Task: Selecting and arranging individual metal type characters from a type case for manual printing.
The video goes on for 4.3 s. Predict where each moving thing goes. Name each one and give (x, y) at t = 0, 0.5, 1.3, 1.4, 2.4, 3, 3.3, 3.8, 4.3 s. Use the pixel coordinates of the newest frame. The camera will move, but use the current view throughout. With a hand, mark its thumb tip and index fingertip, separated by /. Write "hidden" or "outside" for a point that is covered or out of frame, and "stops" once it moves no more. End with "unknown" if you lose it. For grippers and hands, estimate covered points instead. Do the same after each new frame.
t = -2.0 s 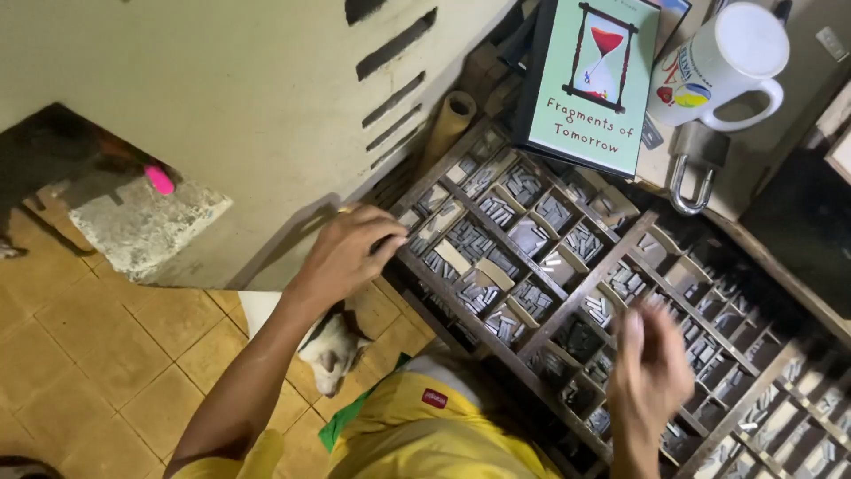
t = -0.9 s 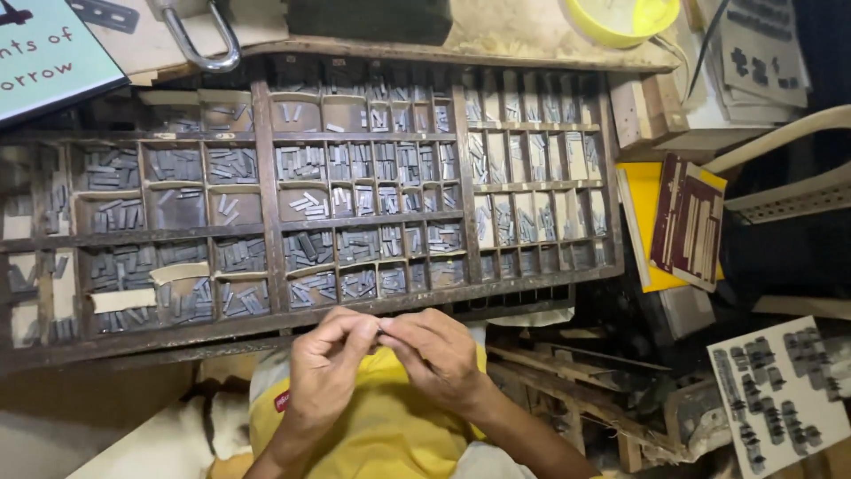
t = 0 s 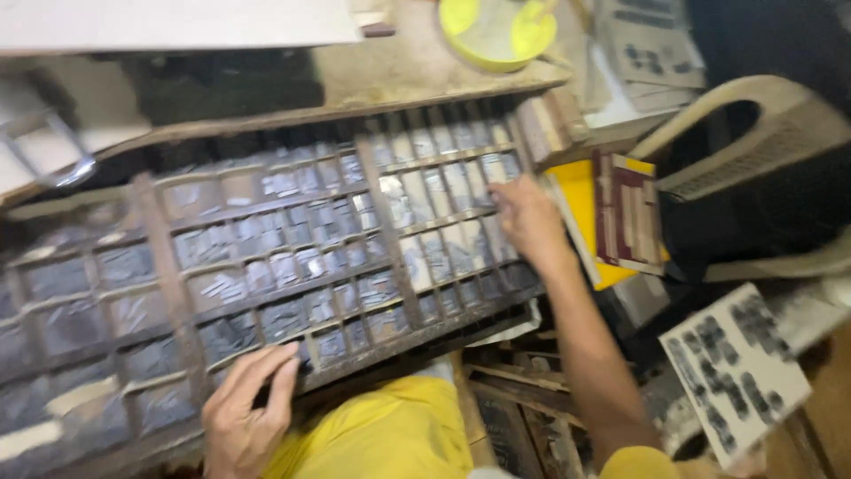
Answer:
row of gathered metal type: (302, 383) (299, 361) hidden hidden (326, 322) hidden hidden hidden hidden
small metal type piece: hidden hidden (487, 190) (475, 208) (348, 310) hidden hidden hidden hidden
left hand: (290, 361)/(295, 349) (291, 363)/(296, 349) (292, 363)/(289, 348) (297, 353)/(298, 341) (316, 330)/(305, 309) (307, 354)/(308, 329) (186, 364)/(169, 345) (112, 403)/(117, 386) (54, 421)/outside
right hand: (506, 207)/(490, 190) (506, 188)/(498, 180) (488, 191)/(490, 192) (474, 206)/(479, 205) (361, 304)/(351, 300) (331, 312)/(325, 311) (244, 300)/(237, 311) outside (18, 278)/(15, 252)

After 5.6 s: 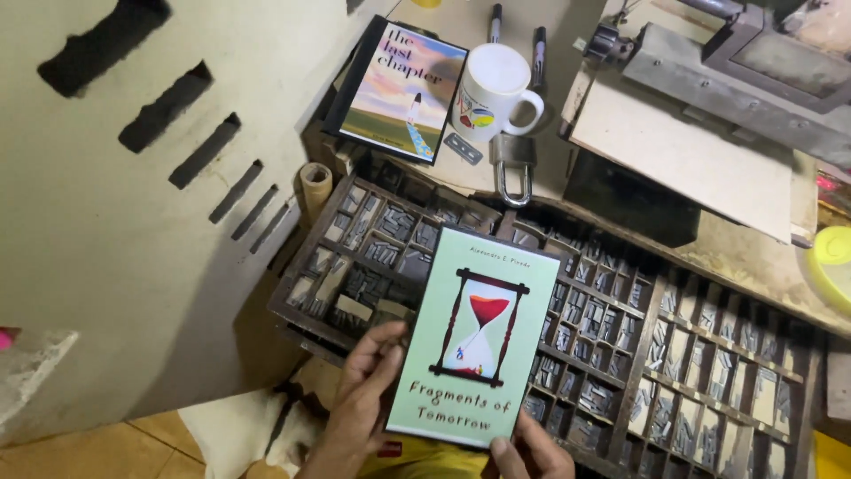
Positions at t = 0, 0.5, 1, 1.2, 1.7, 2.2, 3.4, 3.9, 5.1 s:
mint green hourglass book, Fragments of Tomorrow: (471, 338) (471, 321) (477, 315) stops
small metal type piece: hidden hidden hidden hidden hidden hidden hidden (743, 464) (608, 417)
left hand: (399, 355)/(404, 331) (422, 354)/(425, 336) (474, 365)/(487, 342) (473, 356)/(487, 335) (506, 398)/(515, 394) (543, 388)/(546, 375) (539, 440)/(548, 426) (544, 447)/(554, 435) (592, 409)/(606, 398)
right hand: (495, 434)/(501, 396) (536, 423)/(535, 405) (603, 421)/(604, 409) (613, 428)/(602, 423) (633, 455)/(616, 456) (721, 314)/(718, 299) (750, 468)/(737, 454) (732, 468)/(731, 456) (629, 422)/(624, 413)

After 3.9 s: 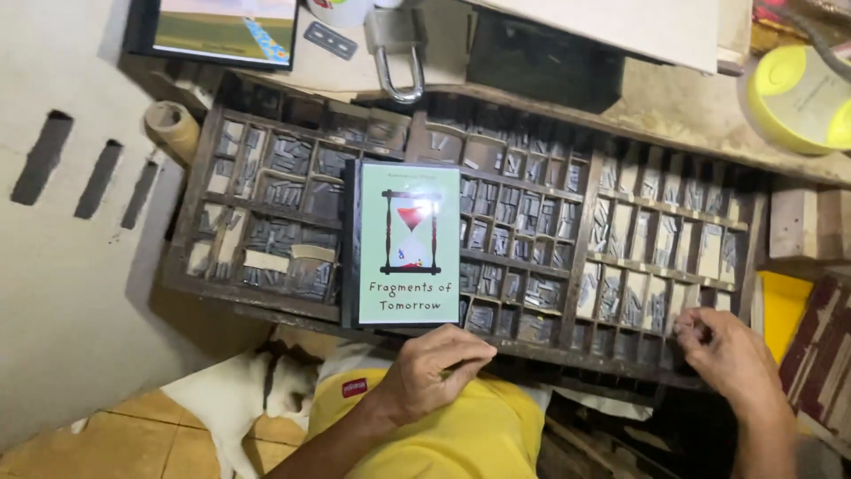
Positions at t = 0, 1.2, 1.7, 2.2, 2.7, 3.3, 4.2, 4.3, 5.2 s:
pastel sky book, The Last Chapter: (219, 27) (219, 27) (219, 27) (219, 27) outside (241, 12) (242, 12) (242, 14) (236, 19)
row of gathered metal type: hidden (524, 316) (446, 289) (370, 264) (297, 239) (307, 249) (307, 249) (308, 249) hidden
small metal type piece: (694, 326) (553, 316) hidden hidden hidden hidden hidden hidden hidden
left hand: (485, 363)/(493, 349) (523, 317)/(533, 305) (489, 325)/(506, 304) (318, 245)/(327, 227) (297, 239)/(296, 224) (303, 247)/(298, 228) (302, 246)/(303, 229) (303, 244)/(304, 228) (301, 243)/(300, 236)
right hand: (684, 333)/(684, 321) (574, 316)/(570, 308) (526, 305)/(520, 298) (308, 150)/(305, 105) (268, 94)/(255, 53) (293, 118)/(272, 82) (270, 116)/(265, 77) (267, 116)/(270, 79) (406, 215)/(408, 201)

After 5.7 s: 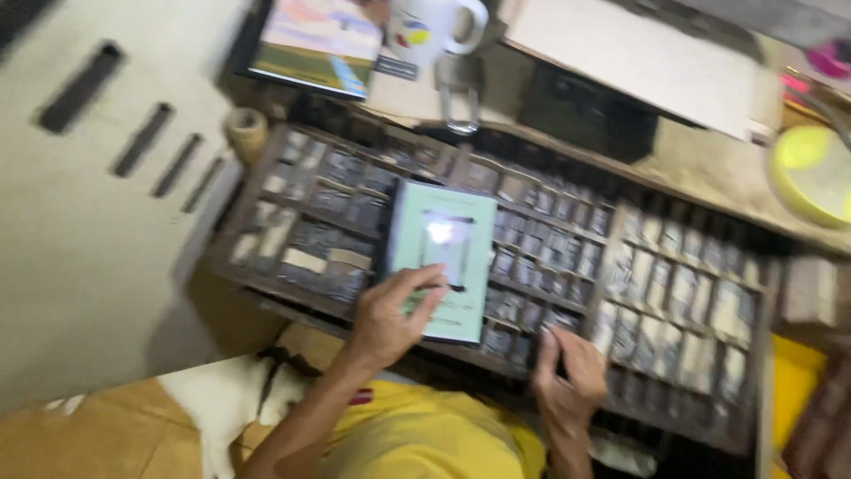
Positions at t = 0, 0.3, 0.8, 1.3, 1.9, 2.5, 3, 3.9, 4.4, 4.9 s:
row of gathered metal type: hidden hidden hidden (462, 283) (461, 284) hidden hidden (466, 330) (437, 327) hidden
left hand: (442, 292)/(442, 267) (447, 309)/(445, 282) (453, 305)/(448, 269) (467, 290)/(458, 244) (465, 291)/(455, 245) (458, 289)/(459, 269) (469, 309)/(476, 308) (470, 332)/(470, 318) (443, 339)/(440, 320) (471, 359)/(473, 331)
right hand: (552, 336)/(551, 330) (519, 374)/(522, 365) (604, 351)/(624, 331) (605, 346)/(620, 338) (603, 344)/(617, 335) (609, 342)/(620, 331) (696, 225)/(695, 218) (715, 290)/(711, 278) (677, 227)/(680, 235) (671, 216)/(678, 235)

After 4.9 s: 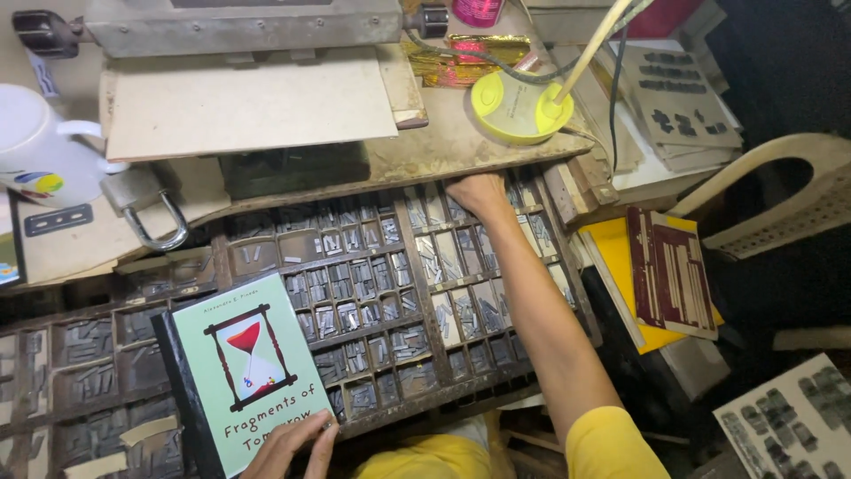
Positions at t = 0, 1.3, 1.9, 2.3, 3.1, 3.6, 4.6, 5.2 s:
small metal type piece: hidden hidden hidden hidden hidden hidden (555, 233) (444, 370)
left hand: (340, 441)/(333, 410) (402, 376)/(408, 364) (405, 419)/(413, 396) (404, 426)/(417, 411) (388, 421)/(379, 395) (399, 405)/(404, 397) (397, 394)/(388, 373) (395, 398)/(399, 389)
right hand: (458, 186)/(472, 199) (449, 321)/(444, 311) (426, 398)/(418, 402) (469, 329)/(457, 313) (449, 350)/(448, 338) (455, 367)/(451, 357) (553, 237)/(555, 229) (455, 369)/(451, 358)

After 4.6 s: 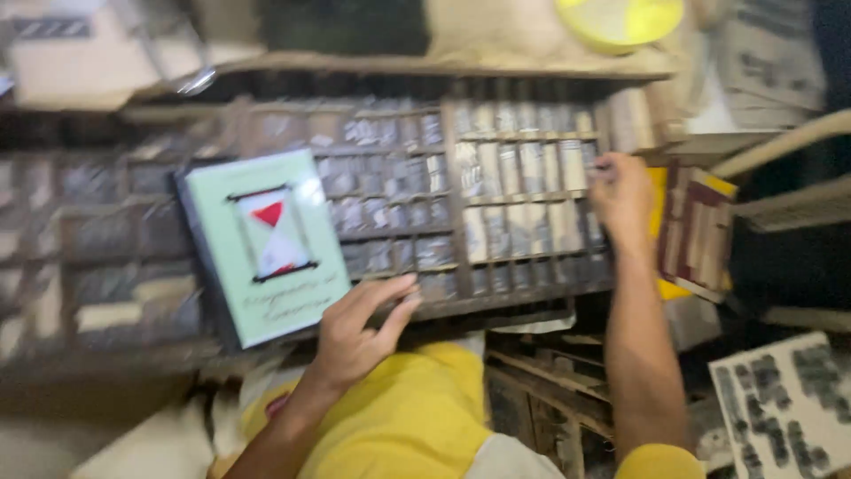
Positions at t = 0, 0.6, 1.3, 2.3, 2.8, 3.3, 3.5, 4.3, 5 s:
row of gathered metal type: hidden (422, 301) (445, 333) hidden hidden hidden hidden (374, 285) (383, 289)
small metal type piece: (597, 170) (464, 287) hidden hidden hidden hidden hidden hidden hidden
small metal type piece: hidden hidden hidden (540, 228) (553, 249) hidden hidden hidden hidden
left hand: (418, 301)/(415, 278) (419, 303)/(426, 296) (448, 342)/(455, 309) (408, 320)/(413, 304) (441, 314)/(449, 294) (485, 302)/(497, 280) (470, 302)/(488, 278) (379, 285)/(372, 256) (392, 294)/(390, 271)
right hand: (594, 175)/(599, 167) (476, 288)/(473, 276) (458, 329)/(447, 321) (544, 233)/(540, 223) (562, 254)/(559, 241) (512, 285)/(503, 286) (490, 290)/(477, 289) (542, 110)/(534, 108) (546, 117)/(545, 110)

